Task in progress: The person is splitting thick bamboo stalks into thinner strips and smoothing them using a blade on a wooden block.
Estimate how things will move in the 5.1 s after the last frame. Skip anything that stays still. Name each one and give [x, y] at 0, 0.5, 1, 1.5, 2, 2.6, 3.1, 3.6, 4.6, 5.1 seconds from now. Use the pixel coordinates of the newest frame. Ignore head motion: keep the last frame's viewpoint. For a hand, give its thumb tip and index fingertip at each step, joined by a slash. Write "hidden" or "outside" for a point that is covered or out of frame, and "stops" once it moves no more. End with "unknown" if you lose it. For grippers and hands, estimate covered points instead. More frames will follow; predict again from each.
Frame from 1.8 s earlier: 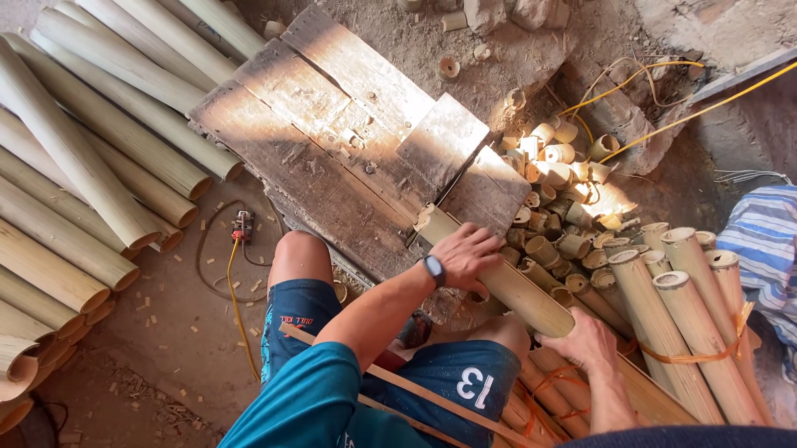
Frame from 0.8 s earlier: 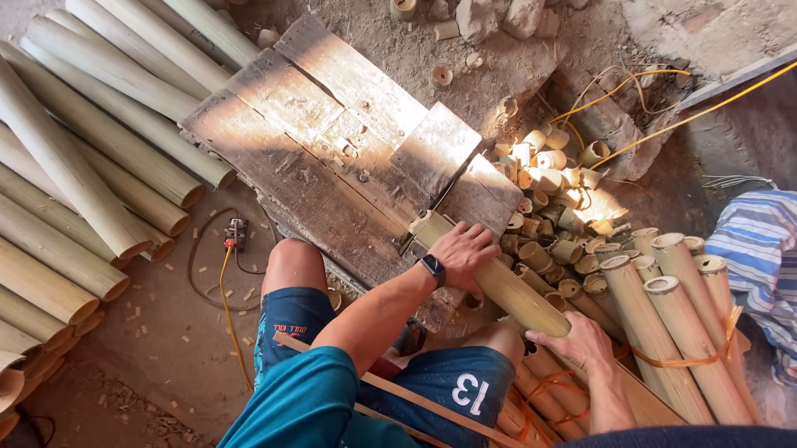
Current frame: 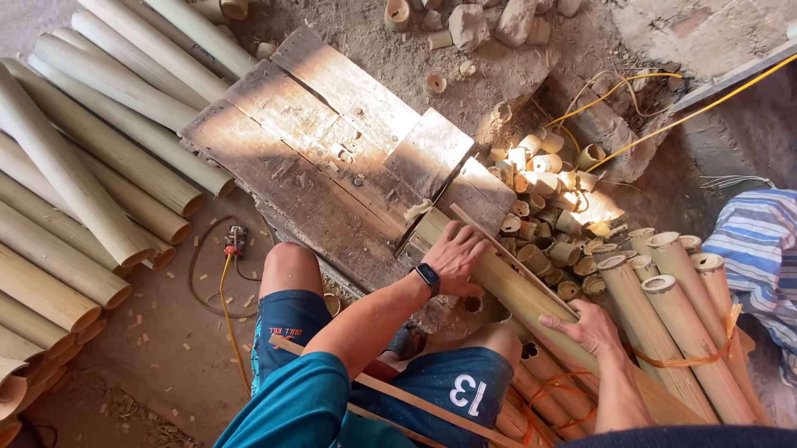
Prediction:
greenish-tan bamboo tube: [557, 321] [578, 373] outside outside outside stops
thick pale bamboo tube: hidden hidden outside outside outside outside outside outside [498, 372] [504, 392]
thin bamboo strip: [529, 274] [530, 311] outside outside outside outside outside outside [423, 435] [557, 440]
long flat bamboo strip: [403, 396] [403, 396] [396, 392] [388, 388] [337, 341] [352, 347] [349, 335] stops
narrow bamboo strip: [398, 427] [398, 427] [411, 443] outside [333, 381] [357, 369] [374, 422] stops
left hand: [487, 290]/[489, 238] [450, 318]/[471, 274] outside [402, 418]/[421, 380] [282, 360]/[307, 338] [305, 348]/[319, 341] [481, 429]/[514, 403] outside [304, 320]/[351, 268] [297, 327]/[331, 291]
right hand: [544, 322]/[562, 312] [578, 347]/[594, 363] outside outside outside outside outside outside [375, 427]/[386, 418] [460, 382]/[465, 362]

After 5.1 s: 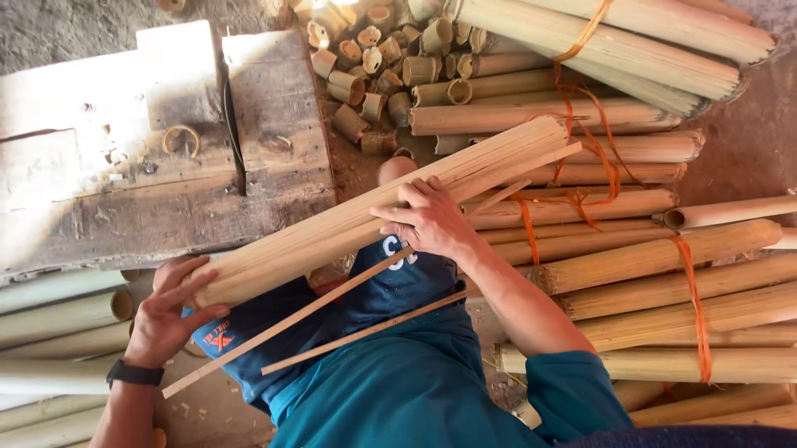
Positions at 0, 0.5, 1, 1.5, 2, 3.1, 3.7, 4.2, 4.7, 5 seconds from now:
thick pale bamboo tube: [380, 212] [367, 205] [333, 237] [298, 225] [293, 267] [343, 203] [361, 165] [357, 151] [360, 145] [364, 144]
left hand: [227, 316]/[219, 271] [225, 298]/[209, 272] [238, 310]/[222, 296] [218, 294]/[237, 274] [185, 281]/[192, 275] [296, 202]/[302, 197] [331, 200]/[309, 153] [327, 192]/[304, 144] [323, 184]/[292, 129] [329, 188]/[291, 141]
right hand: [384, 233]/[373, 216] [371, 219]/[359, 202] [372, 231]/[357, 203] [342, 246]/[317, 189] [293, 250]/[299, 234] [389, 213]/[370, 162] [413, 188]/[401, 123] [412, 177]/[402, 113] [418, 172]/[419, 108] [431, 166]/[429, 110]

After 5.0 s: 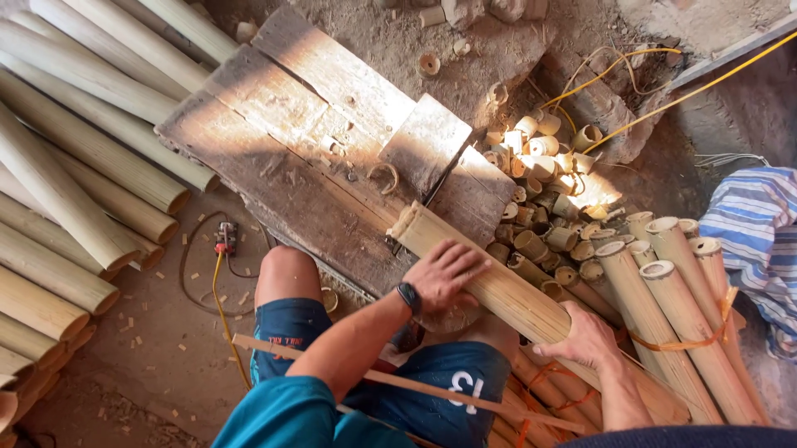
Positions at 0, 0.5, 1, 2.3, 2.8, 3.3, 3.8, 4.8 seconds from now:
thick pale bamboo tube: [538, 316] [544, 310] [550, 312] [553, 314] [542, 315] [501, 339] [474, 329] [475, 336]
left hand: [473, 308]/[491, 262] [473, 296]/[488, 245] [480, 300]/[486, 242] [483, 304]/[498, 251] [475, 288]/[494, 234] [410, 265]/[388, 216] [428, 258]/[374, 194] [355, 265]/[348, 259]
right hand: [540, 353]/[562, 309] [539, 344]/[571, 297] [539, 340]/[574, 293] [539, 332]/[562, 292] [537, 324]/[553, 289] [504, 370]/[531, 322] [467, 353]/[496, 304] [480, 345]/[491, 338]

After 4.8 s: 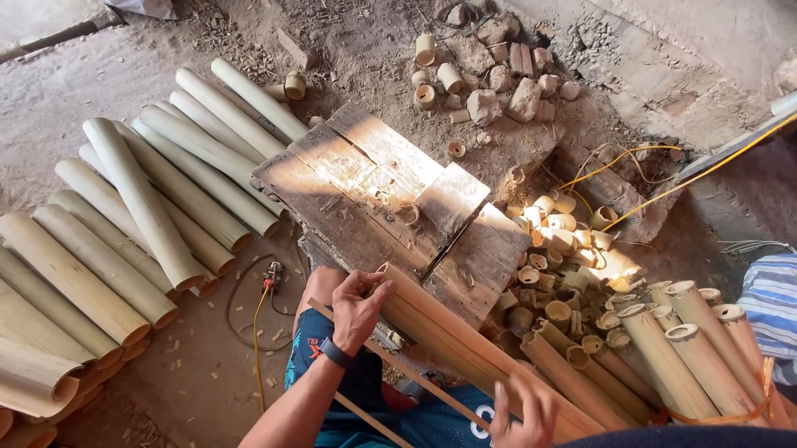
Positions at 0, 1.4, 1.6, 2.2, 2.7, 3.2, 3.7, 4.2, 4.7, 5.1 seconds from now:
thick pale bamboo tube: [492, 367] hidden [671, 336] [523, 366] [546, 361] [549, 360] [554, 359] [562, 355] [565, 353] [565, 349]
left hand: [390, 285]/[385, 281] outside/[453, 412] [503, 401]/[508, 305] [499, 302]/[478, 291] [481, 349]/[508, 301] [480, 340]/[506, 297] [487, 339]/[505, 294] [490, 332]/[503, 284] [490, 327]/[506, 280] [497, 332]/[508, 284]

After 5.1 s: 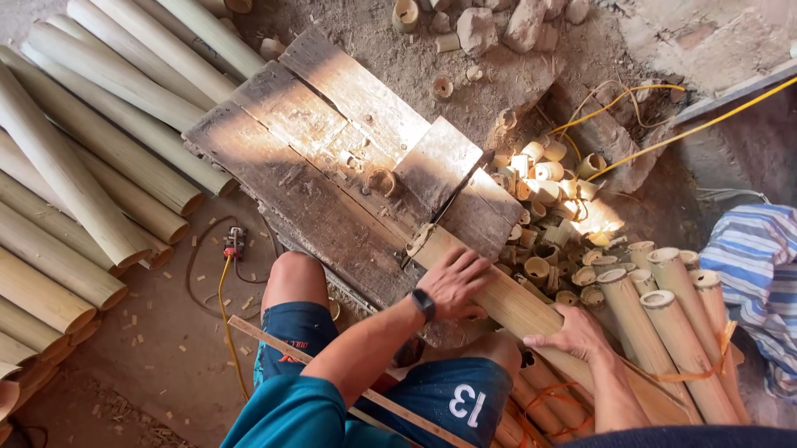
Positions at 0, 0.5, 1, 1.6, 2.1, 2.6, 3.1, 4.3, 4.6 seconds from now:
left hand: [483, 319]/[498, 270] [479, 317]/[498, 265] [483, 315]/[493, 264] [476, 317]/[491, 265] [480, 320]/[496, 272] [477, 317]/[494, 262] [473, 309]/[489, 258] [478, 297]/[501, 247] [483, 313]/[495, 259]
right hand: [529, 346]/[554, 307] [532, 347]/[552, 310] [525, 346]/[548, 308] [537, 341]/[554, 315] [539, 362]/[561, 329] [536, 358]/[558, 319] [541, 350]/[561, 311] [556, 304]/[569, 313] [558, 299]/[576, 308]

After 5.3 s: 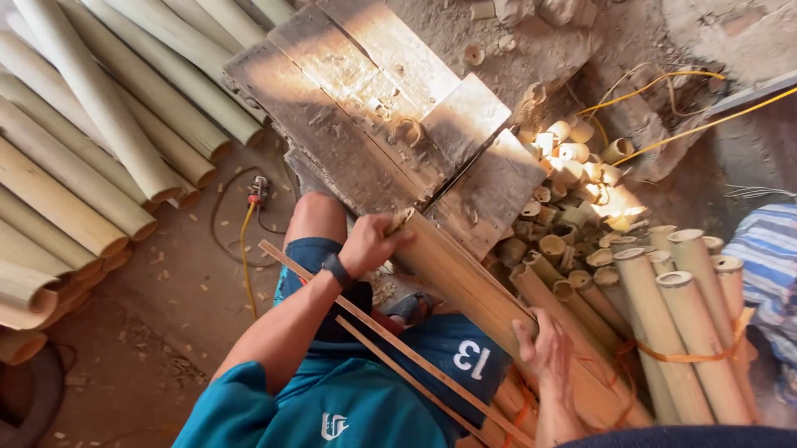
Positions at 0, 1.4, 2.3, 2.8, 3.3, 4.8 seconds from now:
thick pale bamboo tube: [513, 324] [528, 359] [225, 146] [135, 153] [121, 14] hidden
thin bamboo strip: hidden [462, 345] [520, 326] [453, 323] [410, 322] outside
left hand: [413, 235]/[399, 233] [407, 277]/[396, 263] [246, 304]/[223, 244] [212, 221]/[195, 227] [342, 216]/[345, 199] unknown
right hand: [511, 324]/[530, 310] [492, 366]/[532, 344] [561, 306]/[573, 297] unknown

